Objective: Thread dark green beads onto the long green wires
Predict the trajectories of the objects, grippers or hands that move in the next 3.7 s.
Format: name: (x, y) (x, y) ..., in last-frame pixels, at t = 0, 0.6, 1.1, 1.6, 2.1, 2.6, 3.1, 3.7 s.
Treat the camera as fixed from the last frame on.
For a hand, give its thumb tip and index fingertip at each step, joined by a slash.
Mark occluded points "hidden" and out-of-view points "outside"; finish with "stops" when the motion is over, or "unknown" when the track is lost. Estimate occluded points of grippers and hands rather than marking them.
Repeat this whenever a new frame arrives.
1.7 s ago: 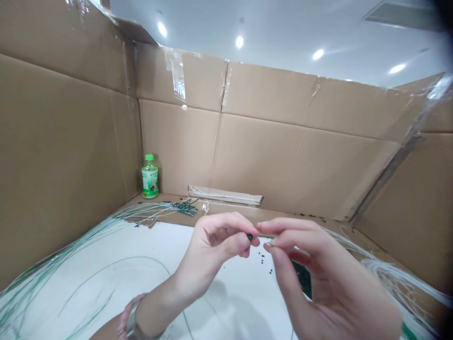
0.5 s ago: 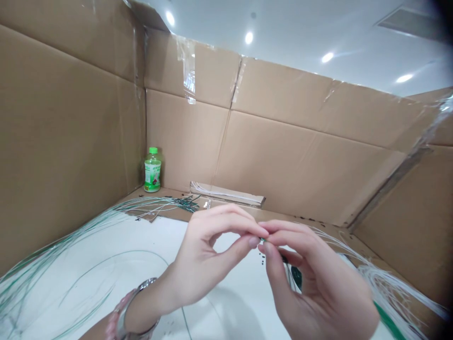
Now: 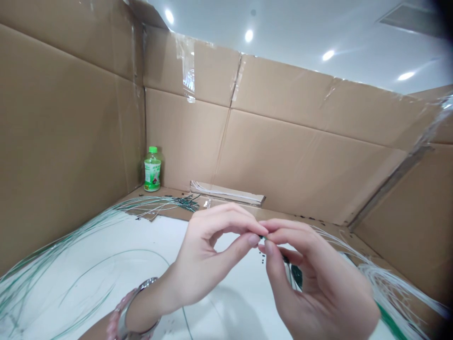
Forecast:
long green wire: (187, 323) (188, 323) (185, 321) (183, 316) (185, 315) (186, 315) (183, 314) (196, 312)
dark green bead: (260, 237) hidden hidden (254, 229) (254, 228) (255, 229) (254, 228) hidden
left hand: (261, 238)/(273, 240) (244, 236)/(262, 233) (248, 235)/(265, 235) (250, 230)/(257, 235) (251, 228)/(257, 233) (249, 228)/(256, 233) (248, 227)/(254, 232) (246, 221)/(248, 225)
right hand: (271, 242)/(266, 250) (270, 242)/(261, 243) (264, 237)/(258, 241) (260, 235)/(258, 243) (268, 236)/(263, 244) (267, 232)/(264, 244) (261, 236)/(272, 248) (262, 242)/(259, 240)

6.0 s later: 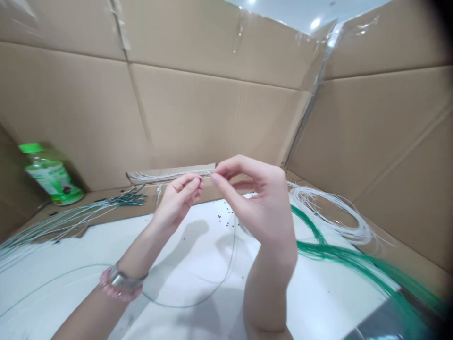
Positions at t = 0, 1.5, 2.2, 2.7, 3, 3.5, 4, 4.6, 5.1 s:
long green wire: (161, 304) (30, 339) (26, 339) outside (29, 338) (53, 331) (95, 329) (143, 310) (165, 291)
dark green bead: hidden (150, 196) (143, 197) (138, 198) (145, 198) (159, 192) (193, 198) hidden hidden
right hand: (217, 178)/(213, 185) (170, 199)/(152, 212) (162, 204)/(142, 209) (166, 204)/(139, 209) (168, 202)/(147, 215) (167, 198)/(160, 204) (187, 202)/(185, 200) (221, 180)/(220, 188) (229, 173)/(229, 181)

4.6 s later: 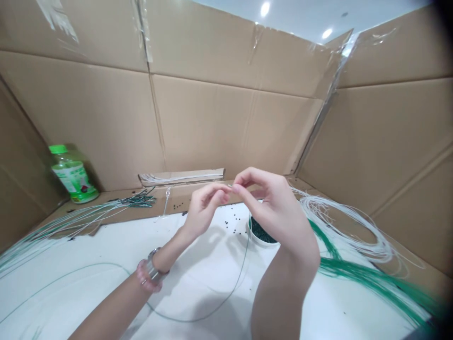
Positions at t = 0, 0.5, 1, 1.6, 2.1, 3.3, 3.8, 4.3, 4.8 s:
long green wire: (161, 315) (185, 298) (154, 314) outside outside (67, 338) (63, 339) (73, 337) (78, 333)
dark green bead: hidden hidden hidden (166, 208) (165, 213) (167, 214) (165, 209) (174, 210) (178, 208)
right hand: (236, 188)/(235, 195) (245, 181)/(245, 189) (239, 183)/(239, 190) (192, 214)/(178, 224) (188, 216)/(174, 228) (183, 216)/(169, 226) (184, 209)/(169, 220) (189, 210)/(179, 223) (194, 210)/(187, 223)

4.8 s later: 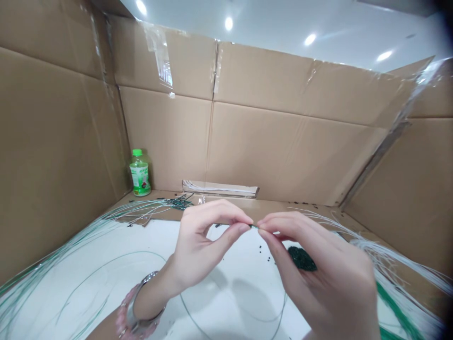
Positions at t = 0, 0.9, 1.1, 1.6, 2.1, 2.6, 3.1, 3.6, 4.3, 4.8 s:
long green wire: (190, 315) (190, 315) (189, 315) (189, 314) outside outside outside outside (188, 336) outside
left hand: (248, 226)/(254, 232) (247, 225)/(254, 229) (248, 227)/(255, 229) (250, 227)/(257, 229) (249, 226)/(248, 231) (253, 263)/(250, 270) (253, 276)/(250, 282) (275, 254)/(271, 258) (267, 250)/(265, 242) (276, 263)/(273, 258)
right hand: (269, 231)/(268, 243) (267, 230)/(265, 241) (268, 229)/(265, 240) (264, 231)/(264, 242) (253, 232)/(254, 236) (246, 268)/(246, 270) (255, 277)/(255, 278) (270, 252)/(269, 255) (297, 238)/(292, 238) (293, 239)/(289, 238)

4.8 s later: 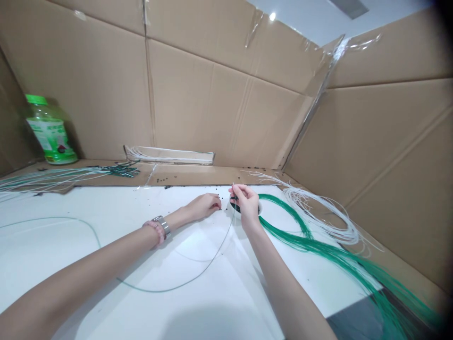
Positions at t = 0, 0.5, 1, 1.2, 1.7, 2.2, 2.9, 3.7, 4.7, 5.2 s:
long green wire: (125, 283) (120, 284) (113, 305) (96, 318) outside outside outside outside stops
left hand: (222, 211)/(221, 208) (218, 199)/(217, 200) (174, 224)/(173, 222) (164, 231)/(162, 228) (159, 227)/(159, 227) (160, 227)/(159, 229) (162, 232)/(160, 234) (163, 233)/(164, 239) (163, 236)/(160, 237) (164, 237)/(163, 240)
right hand: (233, 184)/(231, 185) (228, 187)/(226, 188) (209, 196)/(210, 199) (189, 204)/(192, 207) (177, 230)/(175, 233) (169, 235)/(167, 242) (167, 237)/(166, 247) (167, 238)/(164, 246) (169, 238)/(166, 246) (171, 241)/(165, 249)

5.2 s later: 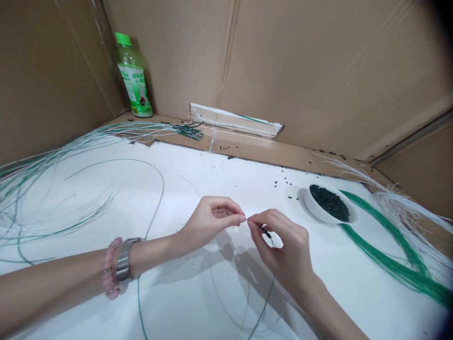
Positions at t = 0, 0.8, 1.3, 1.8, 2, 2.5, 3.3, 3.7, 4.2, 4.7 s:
long green wire: (139, 293) (138, 292) (135, 295) (135, 295) (135, 296) (135, 295) (136, 297) (138, 303) (145, 294) (159, 256)
left hand: (248, 219)/(245, 220) (246, 218)/(246, 223) (245, 217)/(245, 222) (244, 218)/(245, 224) (244, 218)/(245, 225) (244, 219)/(245, 225) (243, 218)/(246, 224) (243, 216)/(242, 222) (253, 204)/(246, 209) (276, 182)/(269, 186)
right hand: (255, 225)/(251, 232) (254, 225)/(249, 230) (254, 224)/(251, 227) (256, 224)/(253, 232) (255, 224)/(253, 232) (255, 226)/(253, 233) (252, 223)/(248, 229) (246, 221)/(243, 219) (250, 207)/(250, 205) (281, 182)/(277, 181)

